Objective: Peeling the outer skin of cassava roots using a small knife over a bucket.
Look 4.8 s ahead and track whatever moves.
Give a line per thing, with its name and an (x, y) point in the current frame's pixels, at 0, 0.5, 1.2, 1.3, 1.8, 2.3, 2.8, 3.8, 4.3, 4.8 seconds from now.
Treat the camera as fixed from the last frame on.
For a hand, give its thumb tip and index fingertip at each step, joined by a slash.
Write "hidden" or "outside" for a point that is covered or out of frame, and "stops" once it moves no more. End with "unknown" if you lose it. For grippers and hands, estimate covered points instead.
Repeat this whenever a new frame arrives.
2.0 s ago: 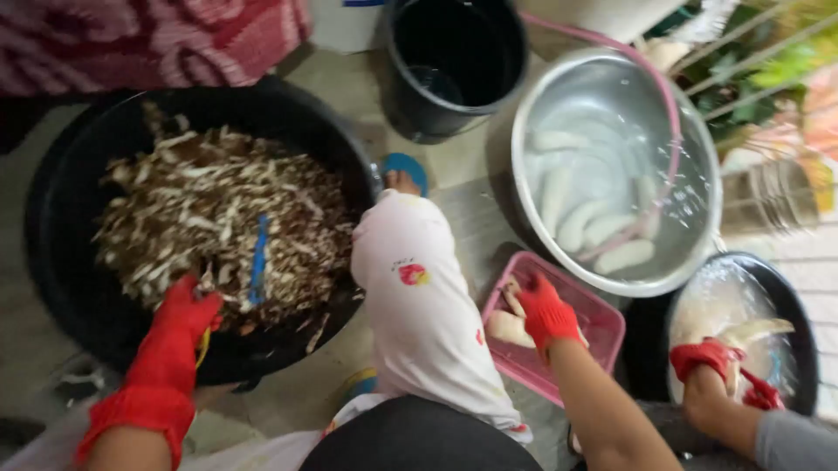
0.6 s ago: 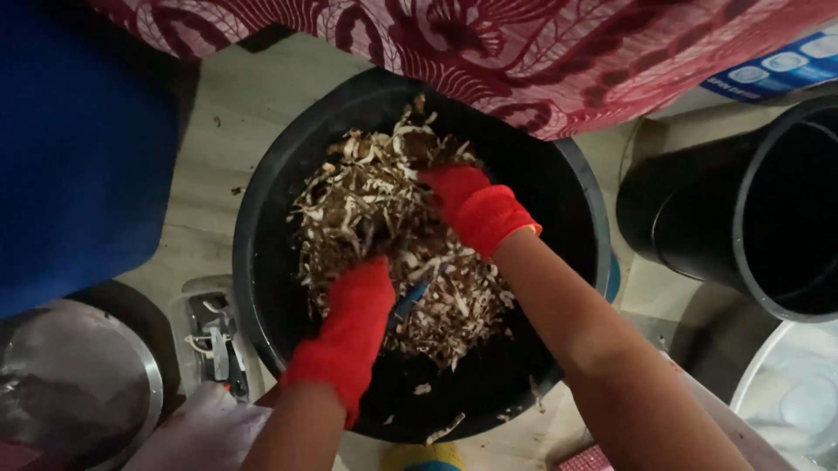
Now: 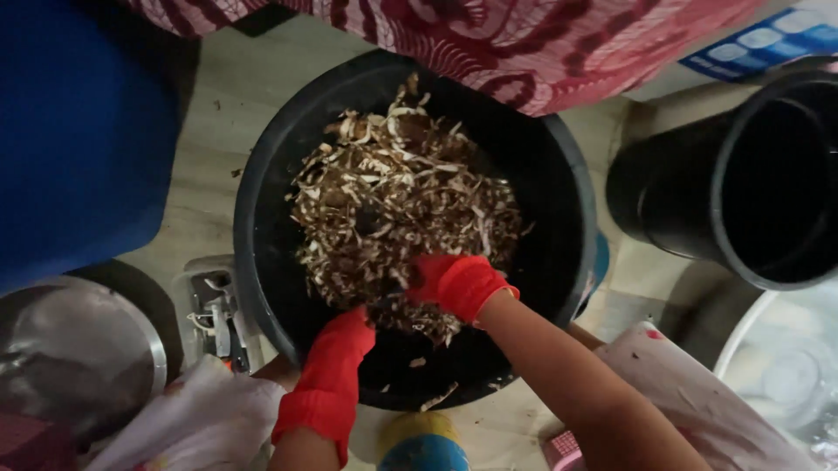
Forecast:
blue peeler: (406, 280) (406, 280) (396, 262) (397, 254) (441, 256) (415, 230) (426, 234) (422, 223) (418, 228) (435, 229)
long cassava root: hidden (462, 253) (465, 270) (471, 274) (473, 283) (461, 264) (471, 270) stops
left hand: (385, 317)/(367, 302) (363, 294)/(347, 262) (403, 286)/(396, 276) (406, 277)/(394, 268) (429, 276)/(428, 280) (412, 236)/(398, 235) (417, 247)/(409, 249) (414, 235)/(400, 235) (414, 238)/(402, 238) (427, 246)/(413, 247)
right hand: (403, 295)/(410, 272) (466, 292)/(478, 285) (499, 299)/(481, 304) (511, 289)/(486, 297) (489, 289)/(496, 287) (496, 287)/(495, 289) (505, 283)/(481, 291) (493, 286)/(490, 292) (506, 281)/(483, 304) (501, 275)/(500, 295)

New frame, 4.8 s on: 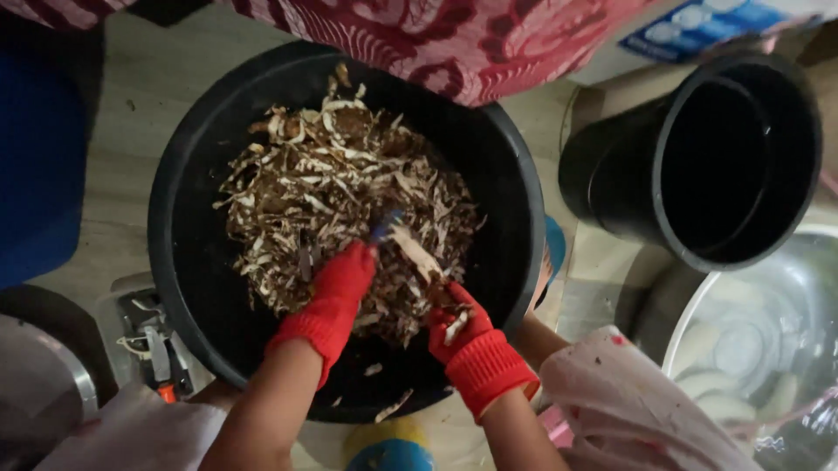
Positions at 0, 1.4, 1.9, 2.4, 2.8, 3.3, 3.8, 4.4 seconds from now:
blue peeler: (382, 229) (373, 221) (387, 240) (380, 241) (431, 272) (427, 264) (419, 259) (419, 274)
long cassava root: (424, 266) (437, 252) (440, 262) (438, 260) (430, 252) stops
left hand: (376, 247)/(363, 248) (378, 237)/(372, 245) (386, 287)/(375, 267) (382, 283)/(375, 285) (417, 290)/(406, 287) (411, 285)/(401, 286) (402, 280)/(398, 292) (407, 286)/(398, 289)
right hand: (450, 272)/(449, 294) (433, 281)/(451, 262) (455, 272)/(469, 267) (462, 269)/(476, 269) (468, 268)/(485, 276) (465, 275)/(471, 271) (477, 289)/(482, 268) (471, 276)/(485, 277)

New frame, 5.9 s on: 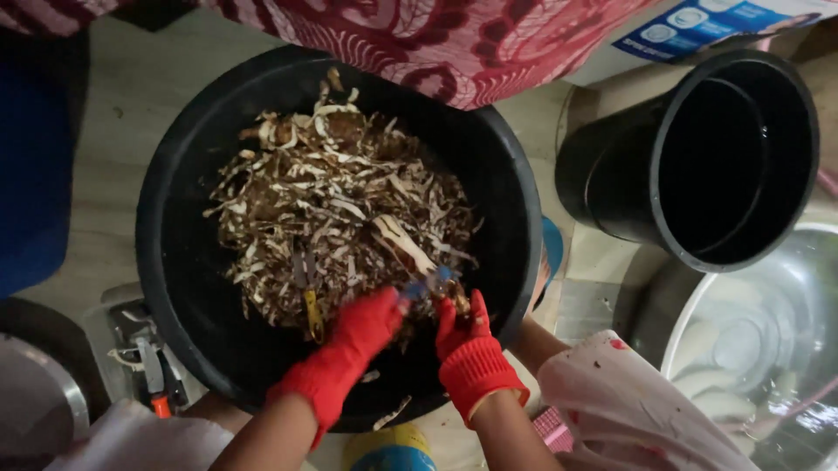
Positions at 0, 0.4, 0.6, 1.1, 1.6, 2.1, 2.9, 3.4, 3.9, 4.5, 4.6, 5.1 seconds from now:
blue peeler: (419, 288) (386, 241) (410, 264) (383, 241) (370, 227) (359, 229) (391, 249) (370, 233) (357, 228) (350, 229) (361, 223) (407, 264)
left hand: (401, 301)/(384, 292) (386, 267)/(375, 271) (403, 283)/(388, 283) (382, 260)/(374, 266) (367, 247)/(359, 249) (358, 242)/(349, 242) (380, 268)/(368, 269) (360, 252)/(349, 246) (353, 243)/(340, 239) (345, 240)/(332, 239) (359, 245)/(343, 243) (393, 279)/(380, 276)
right hand: (479, 289)/(463, 298) (487, 285)/(461, 292) (481, 288)/(465, 294) (486, 284)/(461, 293) (488, 280)/(471, 287) (467, 288)/(473, 278) (446, 299)/(473, 276) (445, 306)/(462, 290) (449, 294)/(458, 285) (471, 291)/(464, 275) (463, 292)/(458, 271) (438, 309)/(430, 316)

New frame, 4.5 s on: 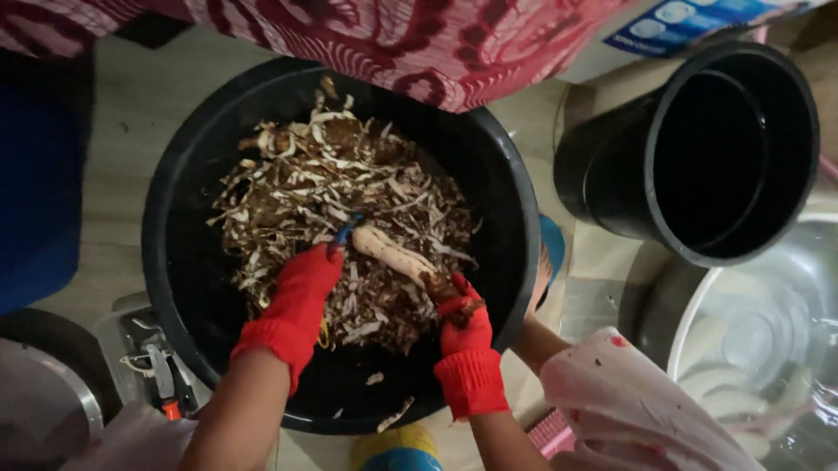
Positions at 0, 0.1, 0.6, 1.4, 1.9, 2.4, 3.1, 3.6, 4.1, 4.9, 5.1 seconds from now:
blue peeler: (344, 233) (354, 227) (402, 266) (383, 250) (402, 311) (410, 296) (368, 244) (385, 259) (348, 242) (406, 289) (347, 252)
long cassava root: (409, 264) (409, 259) (403, 262) (396, 290) (420, 324) (422, 312) (417, 302) (422, 298) (418, 295) (414, 293) (410, 292)
left hand: (339, 244)/(327, 244) (352, 249)/(338, 247) (387, 281)/(376, 278) (414, 286)/(395, 247) (385, 320)/(385, 299) (387, 306)/(388, 286) (366, 270)/(358, 258) (380, 281)/(371, 272) (352, 266)/(354, 271) (384, 308)/(383, 291) (347, 268)/(338, 255)
right hand: (468, 289)/(460, 273) (459, 290)/(453, 270) (435, 309)/(426, 316) (421, 283)/(443, 238) (408, 322)/(419, 295) (415, 310)/(425, 303) (414, 325)/(437, 291) (416, 327)/(436, 284) (417, 339)/(436, 303) (415, 326)/(429, 285) (423, 331)/(431, 289)

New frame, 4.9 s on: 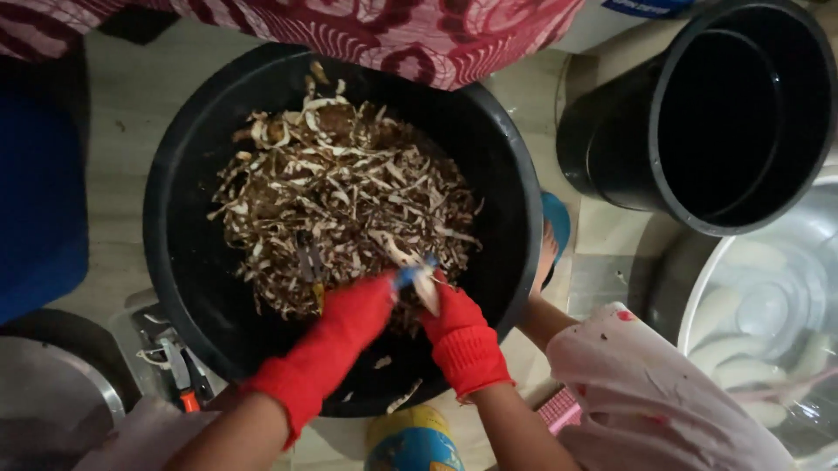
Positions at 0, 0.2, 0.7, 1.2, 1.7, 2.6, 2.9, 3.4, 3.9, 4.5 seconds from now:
blue peeler: (410, 275) (351, 241) (348, 242) (363, 241) (355, 244) (385, 278) (367, 249) (387, 276) (387, 303) (335, 249)
long cassava root: (418, 279) (414, 278) (410, 280) (412, 279) (409, 278) (409, 286) (406, 291) (403, 291) (399, 295) (392, 299)
left hand: (388, 294)/(387, 277) (351, 256)/(343, 243) (344, 257)/(337, 243) (353, 271)/(349, 258) (350, 262)/(343, 257) (366, 287)/(362, 283) (360, 265)/(351, 259) (368, 284)/(363, 278) (370, 305)/(369, 300) (335, 262)/(326, 266)
right hand: (419, 311)/(433, 270) (427, 315)/(435, 274) (412, 314)/(427, 279) (426, 311)/(432, 273) (418, 292)/(436, 272) (413, 287)/(432, 284) (418, 322)/(424, 289) (415, 327)/(425, 302) (409, 331)/(424, 318) (415, 337)/(421, 308)

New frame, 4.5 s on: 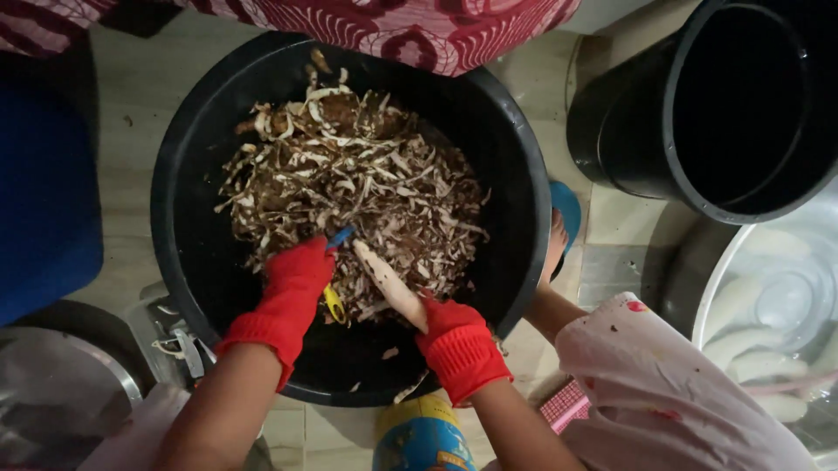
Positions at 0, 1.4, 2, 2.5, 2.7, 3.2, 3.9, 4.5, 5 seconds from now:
blue peeler: (338, 238) (370, 221) (390, 243) (335, 228) (371, 234) (383, 243) (345, 240) (347, 253) (376, 273)
long cassava root: (395, 288) (412, 284) (432, 316) (426, 350) (429, 365) (437, 307) (431, 282) (423, 295) (431, 265)
yellow-handled peeler: (331, 298) (331, 298) (331, 298) (331, 298) (331, 298) (331, 298) (331, 298) (331, 298) (316, 254)
left hand: (338, 251)/(329, 255) (390, 248)/(388, 251) (378, 275)/(367, 253) (342, 269)/(329, 247) (371, 280)/(357, 262) (380, 292)/(365, 279) (343, 290)/(332, 273) (333, 305)/(325, 278) (355, 272)/(342, 268)
right hand: (419, 326)/(425, 296) (398, 307)/(416, 269) (401, 349)/(435, 272) (415, 404)/(441, 322) (425, 428)/(445, 340) (451, 351)/(459, 281) (473, 335)/(458, 279) (473, 334)/(462, 289) (426, 325)/(447, 250)

